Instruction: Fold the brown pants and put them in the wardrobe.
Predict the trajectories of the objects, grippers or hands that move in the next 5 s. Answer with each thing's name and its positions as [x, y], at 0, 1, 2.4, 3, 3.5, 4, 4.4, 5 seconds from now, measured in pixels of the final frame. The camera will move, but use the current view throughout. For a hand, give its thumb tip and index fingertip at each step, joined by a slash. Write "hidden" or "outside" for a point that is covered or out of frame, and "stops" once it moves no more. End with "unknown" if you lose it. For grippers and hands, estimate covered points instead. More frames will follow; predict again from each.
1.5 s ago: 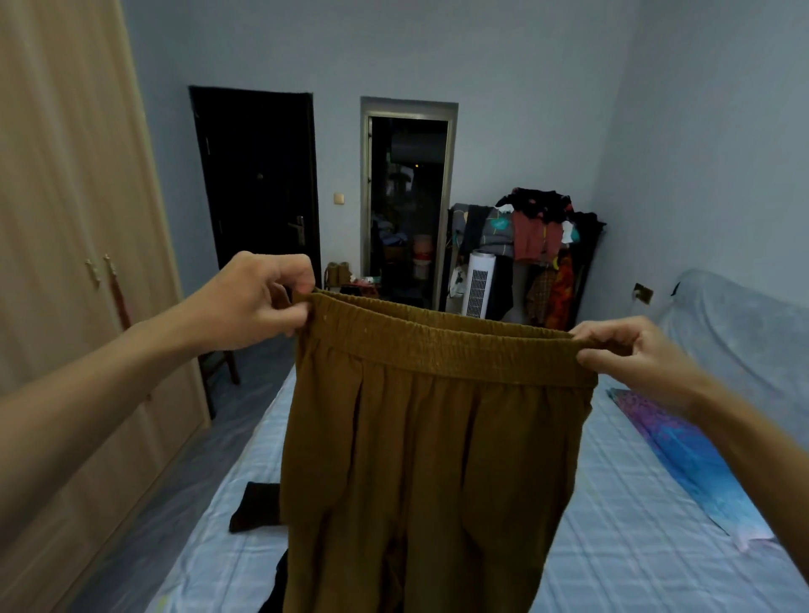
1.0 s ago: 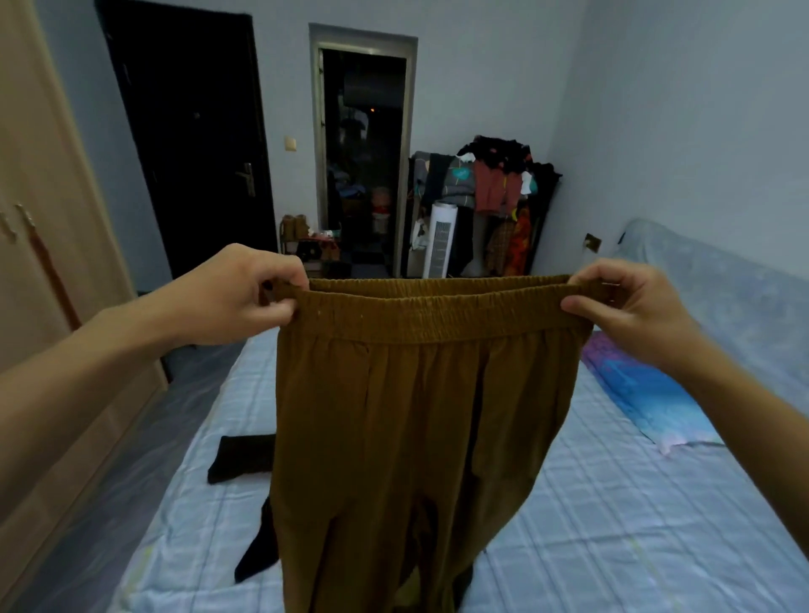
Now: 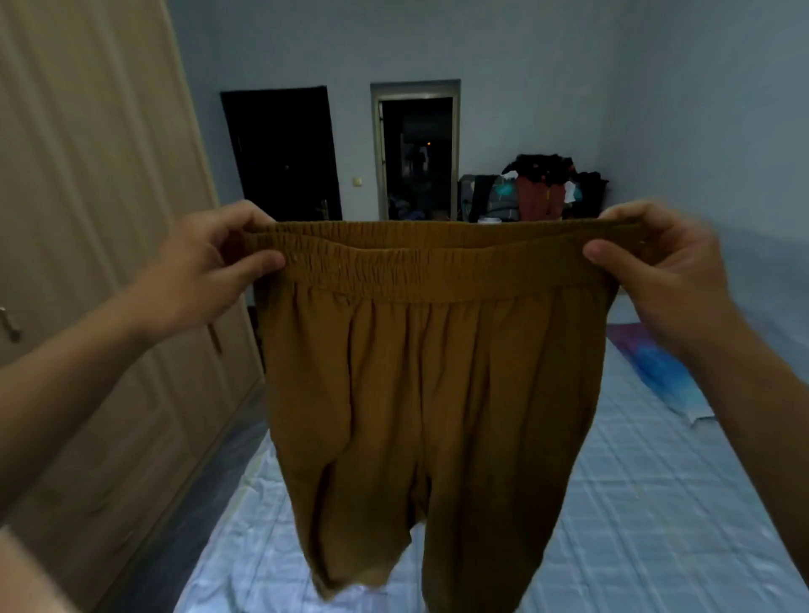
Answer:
mustard brown pants: [427, 398] [389, 401] [387, 360] [392, 347] [384, 356] [400, 414] [364, 478] [350, 449]
left hand: [283, 254]/[286, 244] [310, 290]/[309, 291] [388, 326]/[395, 317] [376, 321]/[377, 305] [373, 295]/[369, 277] [370, 310]/[358, 284] [302, 315]/[293, 275] [308, 312]/[301, 280]
right hand: [595, 236]/[601, 217] [475, 276]/[477, 266] [390, 322]/[393, 318] [402, 298]/[401, 293] [420, 278]/[422, 269] [449, 297]/[452, 281] [435, 285]/[438, 257] [415, 287]/[421, 265]

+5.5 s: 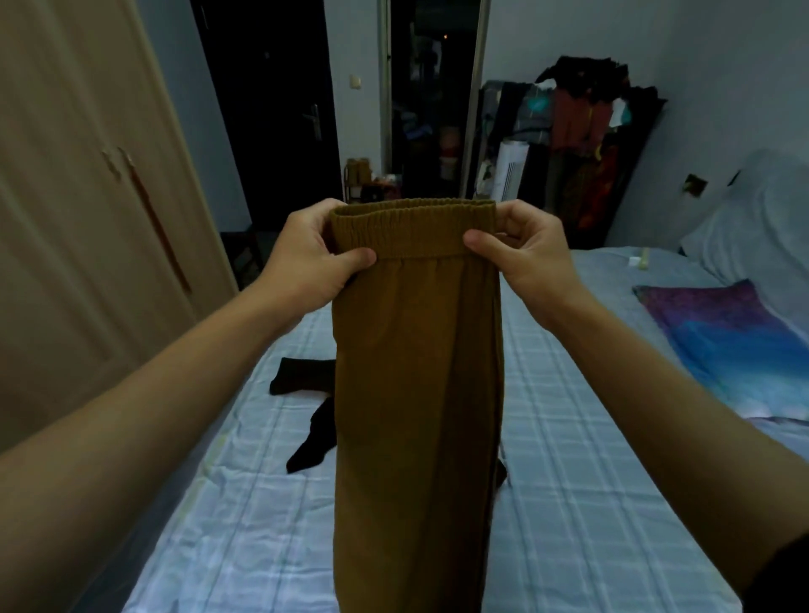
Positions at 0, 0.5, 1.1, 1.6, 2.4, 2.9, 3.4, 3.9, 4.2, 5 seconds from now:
mustard brown pants: [415, 404] [409, 309] [412, 358] [413, 417] [411, 490] [412, 483] [411, 483] [394, 504] [344, 595] outside
left hand: [375, 252]/[371, 225] [393, 233]/[391, 220] [400, 298]/[399, 289] [392, 348]/[394, 337] [361, 599]/[381, 585] [378, 611]/[403, 574] [376, 597]/[393, 575] [355, 561]/[373, 538] [317, 484]/[334, 467] [292, 524]/[304, 505]
right hand: [467, 237]/[470, 222] [441, 229]/[444, 221] [438, 300]/[440, 290] [448, 353]/[449, 341] [442, 609]/[425, 584] outside/[423, 573] [441, 603]/[430, 576] [427, 565]/[419, 555] [425, 521]/[408, 509] [503, 497]/[482, 498]

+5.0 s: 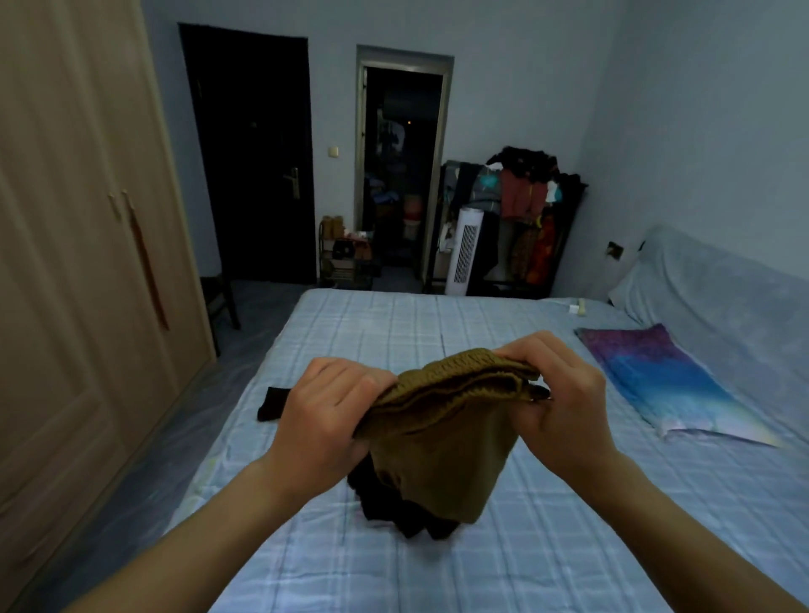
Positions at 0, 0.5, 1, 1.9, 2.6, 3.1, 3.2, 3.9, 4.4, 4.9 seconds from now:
mustard brown pants: [442, 436] [503, 531] [559, 511] [594, 509] [543, 554] [542, 554] [542, 549] [535, 558] [535, 558] [537, 542]
left hand: [389, 388]/[393, 380] [473, 431]/[486, 421] [537, 427]/[548, 404] [579, 432]/[579, 420] [540, 481]/[532, 470] [535, 476]/[532, 471] [524, 467]/[522, 465] [519, 483]/[511, 462] [562, 582]/[549, 555] outside/[537, 601]
right hand: [502, 374]/[494, 362] [605, 421]/[605, 406] [660, 437]/[649, 415] [632, 435]/[626, 417] [563, 481]/[554, 470] [547, 486]/[550, 470] [546, 481]/[546, 468] [527, 483]/[532, 461] [567, 588]/[560, 549] outside/[582, 591]

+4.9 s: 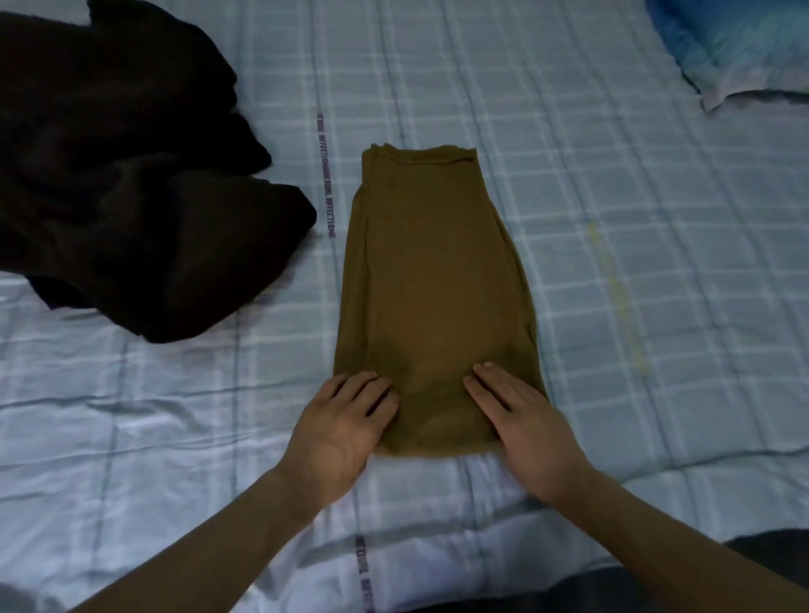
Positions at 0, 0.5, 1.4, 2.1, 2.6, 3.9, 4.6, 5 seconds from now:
mustard brown pants: [432, 303] [429, 252] [428, 216] [428, 216] [416, 154] hidden hidden hidden
left hand: [356, 447]/[386, 413] [354, 302]/[362, 278] [406, 209]/[396, 169] [385, 306]/[405, 248] [329, 152]/[343, 130] unknown
right hand: [507, 445]/[474, 388] [531, 307]/[510, 272] [428, 222]/[431, 180] [455, 300]/[439, 238] [494, 176]/[464, 133] unknown

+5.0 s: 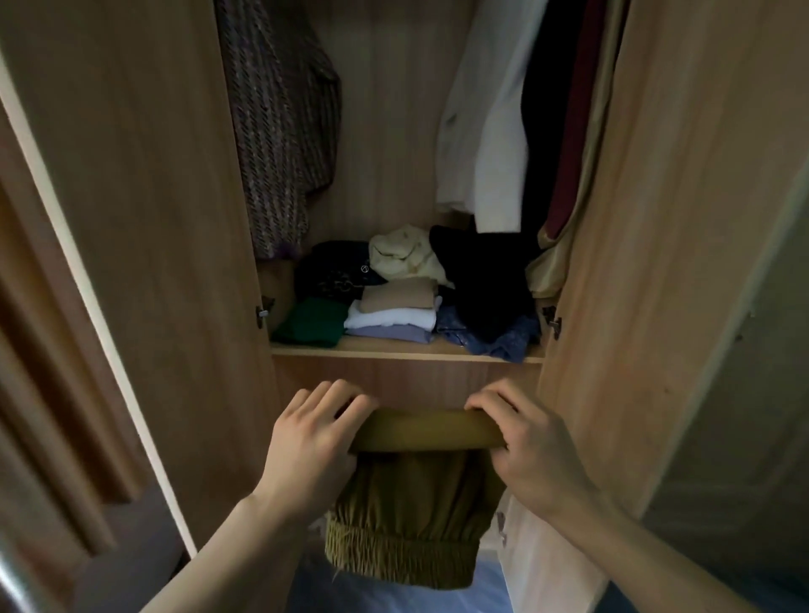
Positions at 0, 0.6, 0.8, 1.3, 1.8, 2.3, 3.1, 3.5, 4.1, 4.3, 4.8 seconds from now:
mustard brown pants: [415, 487] [369, 326] [349, 313] [328, 290] [326, 314] [323, 322] [315, 318] [315, 318] [315, 318] [315, 318] hidden
left hand: [336, 447]/[367, 410] [320, 308]/[334, 291] [302, 307]/[317, 287] [295, 273]/[301, 268] [304, 293]/[307, 286] [323, 311]/[313, 304] [323, 308]/[315, 299] [330, 320]/[323, 320] [409, 334]/[408, 331] [454, 373]/[450, 369] [598, 485]/[604, 472]
right hand: [480, 439]/[464, 413] [408, 304]/[398, 290] [383, 292]/[376, 283] [360, 285]/[351, 273] [352, 289]/[344, 278] [325, 315]/[325, 303] [322, 315]/[322, 303] [329, 338]/[333, 322] [424, 348]/[438, 327] [474, 383]/[491, 361] [647, 533]/[696, 505]

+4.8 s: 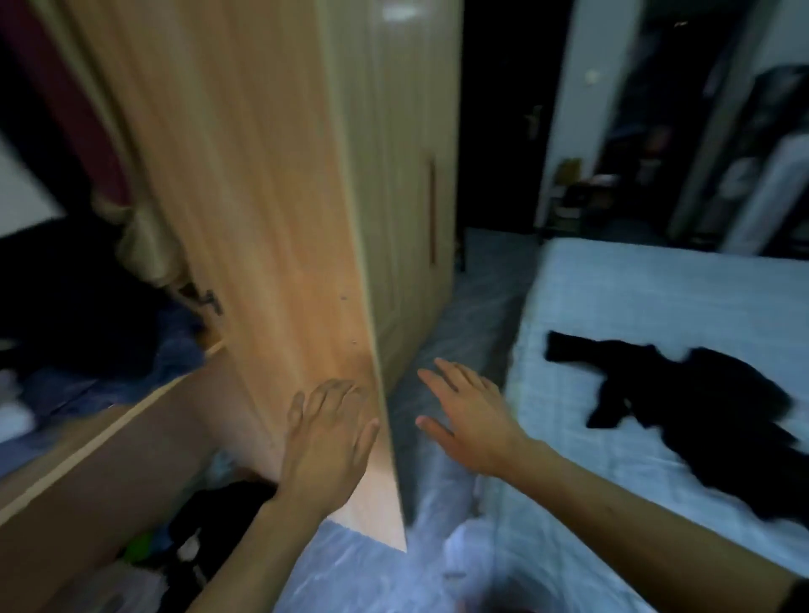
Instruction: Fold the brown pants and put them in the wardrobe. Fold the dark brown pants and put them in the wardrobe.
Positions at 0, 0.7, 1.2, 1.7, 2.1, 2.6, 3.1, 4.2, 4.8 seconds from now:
dark brown pants: [714, 411] [714, 411] [714, 411] [714, 411] [714, 411] [714, 411] [722, 407] outside outside
left hand: [374, 420]/[365, 401] [750, 499]/[713, 466] outside outside outside/[801, 331] [786, 335]/[771, 329] [732, 379]/[743, 360] outside outside
right hand: [420, 416]/[423, 366] outside outside outside outside outside [762, 394]/[764, 385] outside outside

